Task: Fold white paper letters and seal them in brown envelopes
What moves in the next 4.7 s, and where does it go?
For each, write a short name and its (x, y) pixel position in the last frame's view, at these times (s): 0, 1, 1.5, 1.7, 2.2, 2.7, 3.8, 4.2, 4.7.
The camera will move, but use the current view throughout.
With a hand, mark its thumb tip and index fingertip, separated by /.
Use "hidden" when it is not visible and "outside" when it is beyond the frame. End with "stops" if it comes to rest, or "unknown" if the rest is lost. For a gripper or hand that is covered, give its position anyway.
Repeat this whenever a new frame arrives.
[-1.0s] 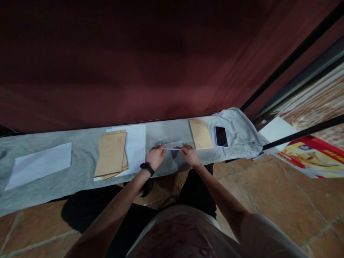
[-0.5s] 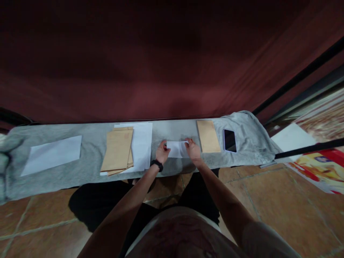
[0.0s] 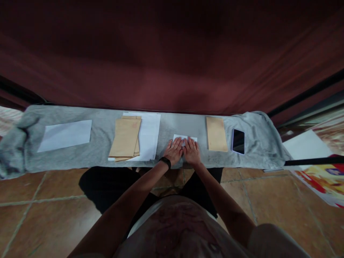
folded white paper letter: (185, 143) (185, 143) (185, 143) (185, 144) (185, 142) (185, 144) (187, 142) (189, 135) (183, 142)
left hand: (181, 151)/(184, 141) (178, 151)/(179, 142) (180, 147)/(178, 137) (179, 147)/(177, 137) (178, 155)/(178, 145) (175, 157)/(175, 147) (183, 136)/(181, 131) (176, 132)/(173, 131) (174, 147)/(172, 139)
right hand: (184, 148)/(185, 140) (184, 148)/(186, 140) (186, 148)/(190, 139) (190, 147)/(194, 139) (183, 151)/(186, 142) (186, 152)/(188, 143) (174, 150)/(185, 140) (196, 140)/(192, 137) (196, 147)/(197, 140)

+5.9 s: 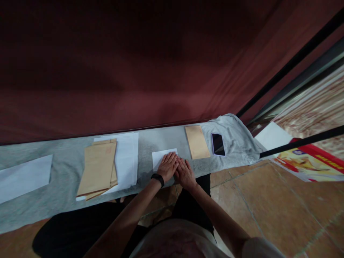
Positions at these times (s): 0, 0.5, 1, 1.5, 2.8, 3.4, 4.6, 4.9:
left hand: (176, 164)/(177, 156) (176, 166)/(179, 157) (166, 176)/(170, 166) (164, 180)/(164, 166) unknown
right hand: (175, 171)/(174, 161) (176, 177)/(175, 166) (174, 171)/(173, 162) (168, 165)/(168, 155) (169, 168)/(172, 158) (168, 168)/(171, 158) (173, 162)/(175, 152) (173, 170)/(172, 160)

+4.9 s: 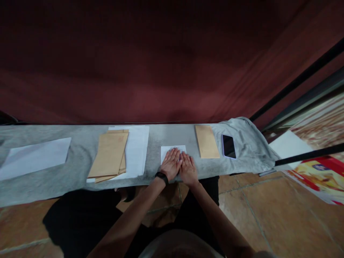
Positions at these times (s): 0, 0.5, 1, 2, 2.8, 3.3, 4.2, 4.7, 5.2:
brown envelope: (109, 154) (109, 154) (109, 154) hidden (140, 158) (155, 153) (165, 158) (171, 168) (159, 162)
left hand: (180, 161)/(179, 151) (168, 155)/(166, 146) (166, 150)/(166, 152) unknown
right hand: (181, 165)/(180, 155) (179, 165)/(182, 154) (170, 168)/(177, 154) (185, 163)/(184, 154) (153, 167)/(151, 162) (168, 156)/(167, 154) (189, 156)/(186, 153) unknown

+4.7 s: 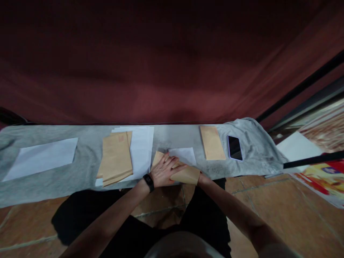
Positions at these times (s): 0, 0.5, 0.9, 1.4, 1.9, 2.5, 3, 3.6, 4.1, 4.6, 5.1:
folded white paper letter: (182, 156) (182, 156) (186, 156) (193, 153) (195, 156) (196, 154) (196, 159) hidden hidden hidden hidden
brown envelope: (176, 170) (165, 163) (155, 162) (154, 163) (154, 162) (165, 161) (166, 162) (170, 157) (178, 148) stops
left hand: (174, 181)/(185, 165) (165, 172)/(174, 155) (157, 170)/(157, 150) (157, 172)/(155, 151) (158, 172)/(156, 150) (166, 173)/(167, 150) (168, 173)/(172, 152) (170, 166)/(177, 148) unknown

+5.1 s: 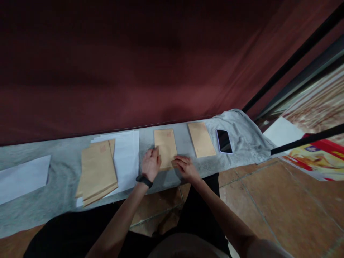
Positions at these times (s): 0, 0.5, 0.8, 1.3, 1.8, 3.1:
left hand: (160, 157)/(160, 148) (174, 145)/(175, 136) (172, 154)/(174, 145) (170, 172)/(174, 160) (168, 169)/(173, 162) (166, 165)/(172, 157)
right hand: (178, 165)/(172, 162) (177, 164)/(172, 161) (178, 163)/(173, 160) (167, 149)/(163, 141) (164, 146)/(161, 138) (169, 179)/(169, 166)

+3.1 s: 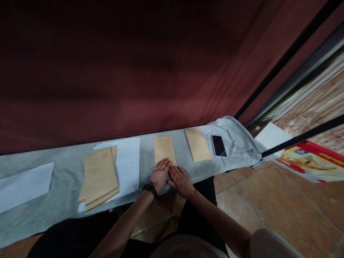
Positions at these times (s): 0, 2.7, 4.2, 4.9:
brown envelope: (165, 154) (172, 155) (172, 152) (170, 153)
right hand: (169, 182)/(168, 170) (177, 178)/(175, 168) (179, 166)/(175, 160) (169, 151)/(171, 143)

